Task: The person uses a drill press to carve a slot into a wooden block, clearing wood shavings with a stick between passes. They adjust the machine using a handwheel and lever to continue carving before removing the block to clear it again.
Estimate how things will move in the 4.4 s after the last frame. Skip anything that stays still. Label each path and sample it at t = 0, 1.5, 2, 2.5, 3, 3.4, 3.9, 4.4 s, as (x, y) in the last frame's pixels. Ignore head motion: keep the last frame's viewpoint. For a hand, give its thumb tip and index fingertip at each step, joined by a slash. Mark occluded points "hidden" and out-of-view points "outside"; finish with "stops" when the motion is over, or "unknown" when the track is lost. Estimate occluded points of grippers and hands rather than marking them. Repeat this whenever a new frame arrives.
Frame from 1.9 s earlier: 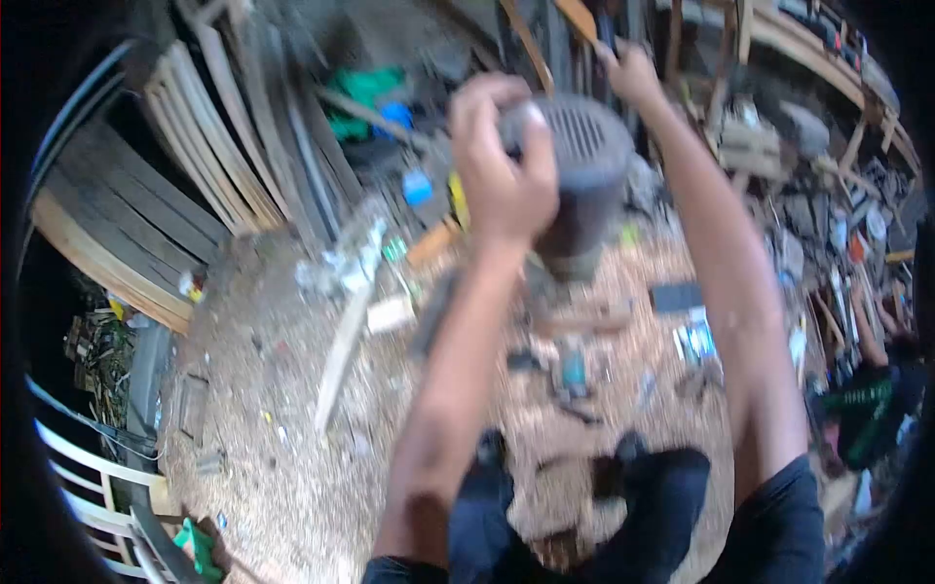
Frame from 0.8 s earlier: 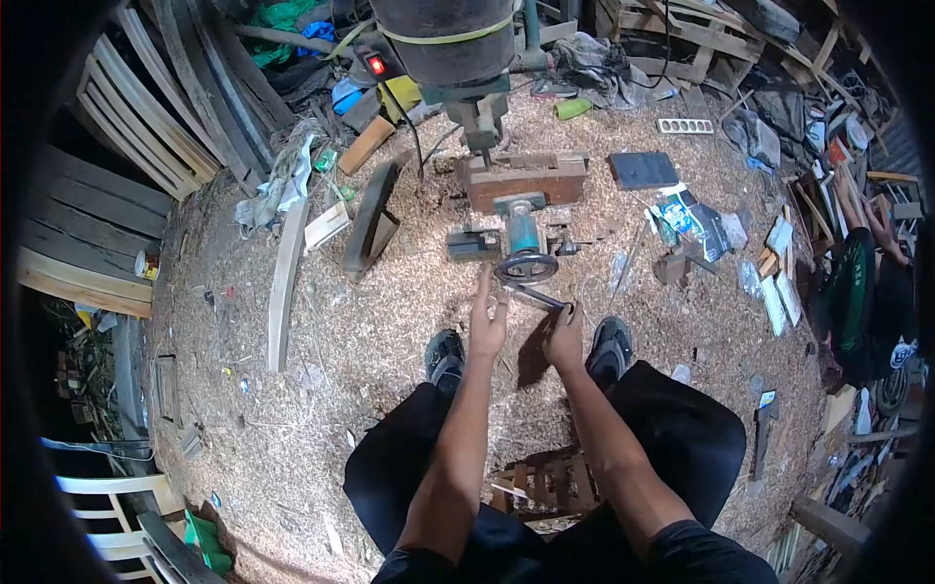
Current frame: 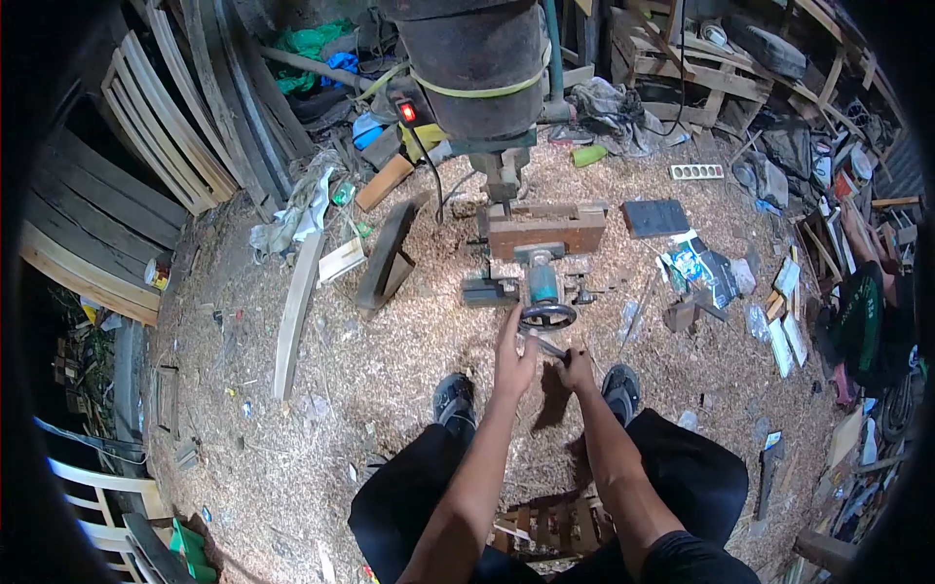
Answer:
left hand: (531, 335)/(517, 307) (512, 296)/(521, 309) (512, 299)/(520, 306) (510, 297)/(519, 307) (510, 299)/(517, 308) (511, 299)/(517, 305) (511, 297)/(517, 306) (476, 301)/(496, 301)
right hand: (559, 360)/(569, 354) (574, 294)/(553, 303) (580, 290)/(564, 306) (564, 299)/(583, 297) (596, 297)/(588, 297) (597, 298)/(585, 294) (585, 300)/(587, 294) (601, 297)/(592, 301)

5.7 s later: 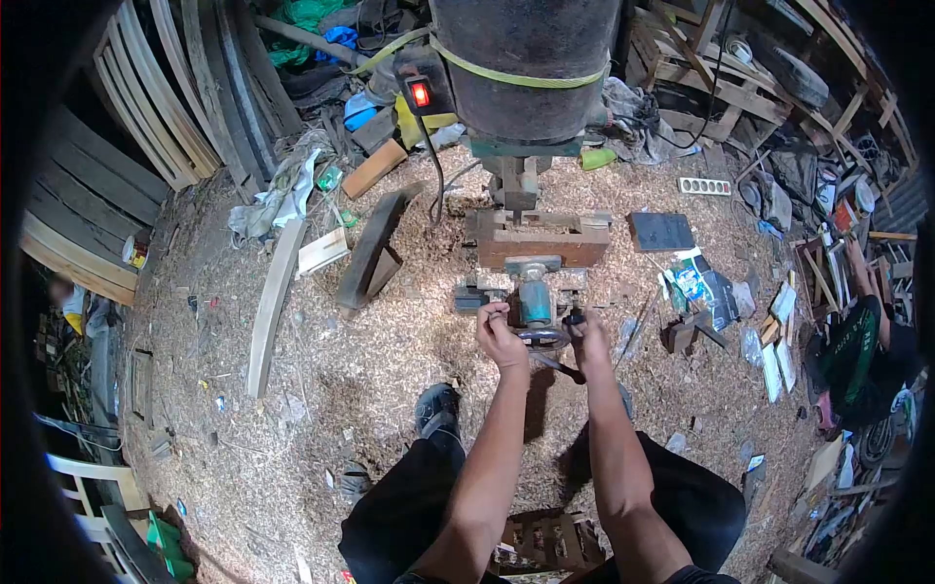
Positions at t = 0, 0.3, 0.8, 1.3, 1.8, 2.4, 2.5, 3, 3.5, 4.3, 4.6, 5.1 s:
left hand: (496, 315)/(506, 306) (495, 314)/(507, 307) (496, 314)/(508, 307) (495, 314)/(508, 309) (525, 306)/(525, 324) (519, 310)/(526, 324) (521, 310)/(526, 325) (519, 310)/(522, 329) (497, 377)/(494, 372) (501, 354)/(495, 337) (535, 333)/(521, 325) (536, 334)/(522, 329)
right hand: (576, 310)/(580, 313) (572, 314)/(583, 318) (573, 307)/(572, 319) (569, 309)/(577, 323) (566, 307)/(550, 329) (565, 316)/(557, 336) (562, 314)/(556, 334) (568, 318)/(559, 326) (566, 366)/(574, 373) (569, 364)/(576, 371) (556, 364)/(570, 377) (568, 357)/(571, 370)

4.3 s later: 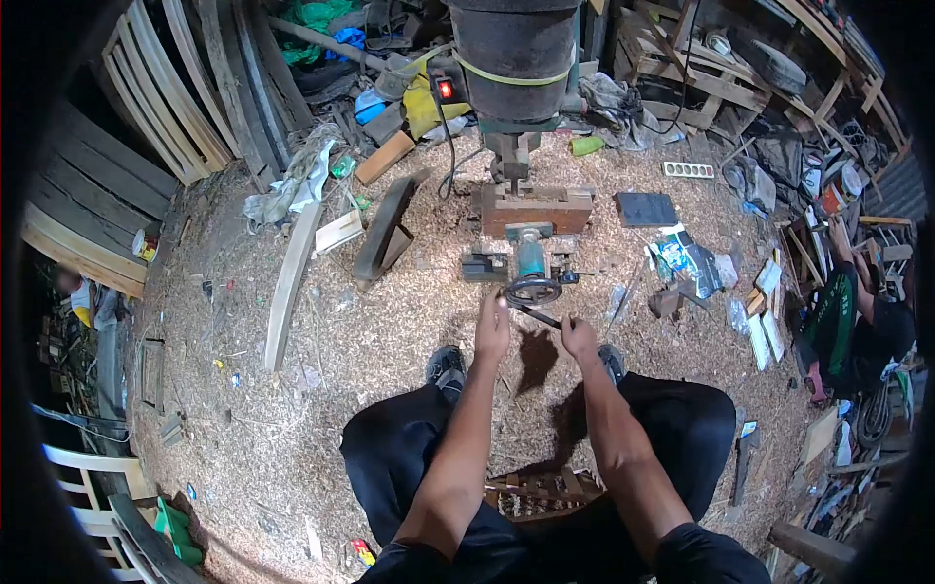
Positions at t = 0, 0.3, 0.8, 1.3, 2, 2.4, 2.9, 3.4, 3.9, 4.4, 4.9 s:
long feed lever with black grip: (576, 51) (576, 51) (576, 51) (576, 51) (576, 51) outside outside outside (665, 80) (665, 112) outside
left hand: (503, 302)/(498, 289) (531, 281)/(519, 277) (532, 281)/(521, 280) (539, 281)/(529, 277) (474, 130)/(456, 111) outside outside outside outside outside outside
right hand: (563, 318)/(570, 326) (551, 318)/(565, 332) (563, 313)/(566, 328) (569, 317)/(577, 329) (635, 103)/(628, 112) outside outside outside (708, 46)/(668, 60) (702, 110)/(663, 122) outside

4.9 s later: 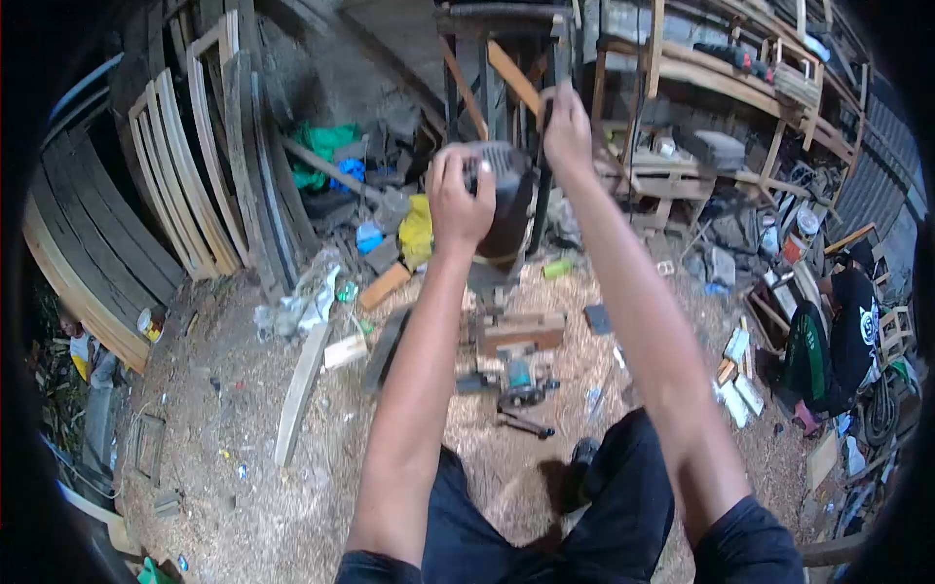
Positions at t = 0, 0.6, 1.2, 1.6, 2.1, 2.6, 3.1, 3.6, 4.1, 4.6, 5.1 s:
long feed lever with black grip: (546, 161) (533, 181) (528, 222) stops
left hand: (485, 168)/(475, 156) (438, 247)/(420, 229) (514, 413)/(500, 386) (518, 400)/(503, 388) (502, 395)/(498, 388) (503, 395)/(497, 384) (507, 397)/(502, 389) (509, 396)/(506, 388) (510, 396)/(506, 385) (507, 400)/(502, 389) (518, 396)/(508, 382)
right hand: (562, 85)/(549, 102) (539, 156)/(547, 149) (535, 438)/(541, 422) (532, 435)/(541, 434) (532, 428)/(545, 429) (538, 424)/(550, 424) (547, 422)/(550, 424) (545, 425)/(549, 425) (539, 429)/(551, 425) (540, 429)/(552, 430) (545, 417)/(550, 429)

